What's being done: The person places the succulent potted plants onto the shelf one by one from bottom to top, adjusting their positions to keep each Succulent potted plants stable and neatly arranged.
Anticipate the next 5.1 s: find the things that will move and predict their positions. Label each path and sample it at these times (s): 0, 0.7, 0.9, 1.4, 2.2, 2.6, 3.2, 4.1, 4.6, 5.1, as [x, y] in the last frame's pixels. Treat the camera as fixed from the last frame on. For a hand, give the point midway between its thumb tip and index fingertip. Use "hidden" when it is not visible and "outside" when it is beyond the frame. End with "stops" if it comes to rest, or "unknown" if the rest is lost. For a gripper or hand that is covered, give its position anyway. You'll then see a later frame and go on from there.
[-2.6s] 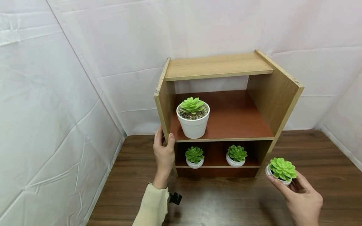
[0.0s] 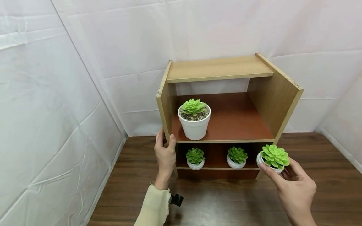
small succulent in ribbed white pot: [274, 159] [275, 157] [273, 157] [271, 155] [271, 150] [268, 148] [266, 146] [263, 141] [262, 140] [261, 139]
right hand: [268, 157] [270, 156] [268, 156] [267, 154] [266, 150] [263, 148] [261, 146] [259, 141] [257, 140] [256, 138]

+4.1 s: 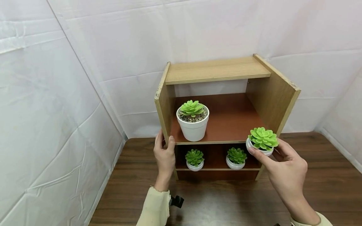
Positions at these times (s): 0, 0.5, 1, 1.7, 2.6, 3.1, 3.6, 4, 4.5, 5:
small succulent in ribbed white pot: [262, 141] [261, 140] [260, 139] [258, 136] [257, 132] [253, 129] [249, 127] [248, 126] [244, 126] [243, 123]
right hand: [258, 141] [256, 141] [255, 139] [252, 136] [252, 132] [248, 129] [245, 128] [244, 126] [240, 127] [238, 125]

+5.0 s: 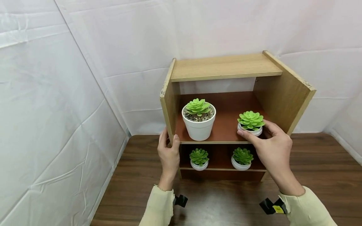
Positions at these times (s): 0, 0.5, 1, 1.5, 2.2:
right hand: [245, 125] [246, 126] [249, 124] [252, 127] [260, 135]

